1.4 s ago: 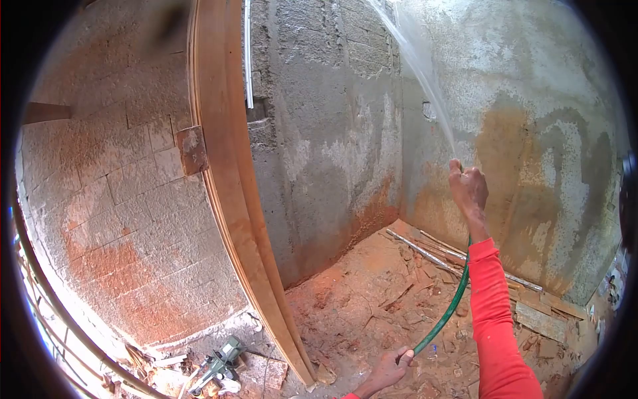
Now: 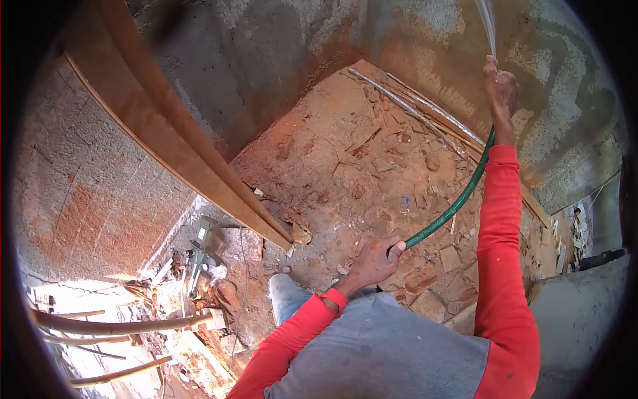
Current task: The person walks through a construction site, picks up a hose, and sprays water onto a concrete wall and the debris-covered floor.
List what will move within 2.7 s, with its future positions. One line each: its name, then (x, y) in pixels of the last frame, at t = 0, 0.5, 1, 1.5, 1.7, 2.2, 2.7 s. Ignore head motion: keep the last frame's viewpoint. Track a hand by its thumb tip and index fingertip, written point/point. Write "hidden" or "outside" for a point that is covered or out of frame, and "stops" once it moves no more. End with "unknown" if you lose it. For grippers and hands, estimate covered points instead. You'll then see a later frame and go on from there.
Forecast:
green garden hose: (462, 199) (456, 200) (463, 197) (438, 182) (422, 186) (385, 200) (459, 230)
left hand: (401, 244)/(395, 254) (399, 242)/(393, 248) (403, 241)/(398, 247) (389, 240)/(385, 246) (383, 244)/(380, 248) (360, 254)/(360, 254) (403, 254)/(401, 256)
right hand: (488, 57)/(491, 82) (496, 55)/(493, 78) (501, 27)/(497, 53) (446, 42)/(452, 66) (413, 52)/(425, 72) (360, 98)/(365, 113) (511, 156)/(502, 171)

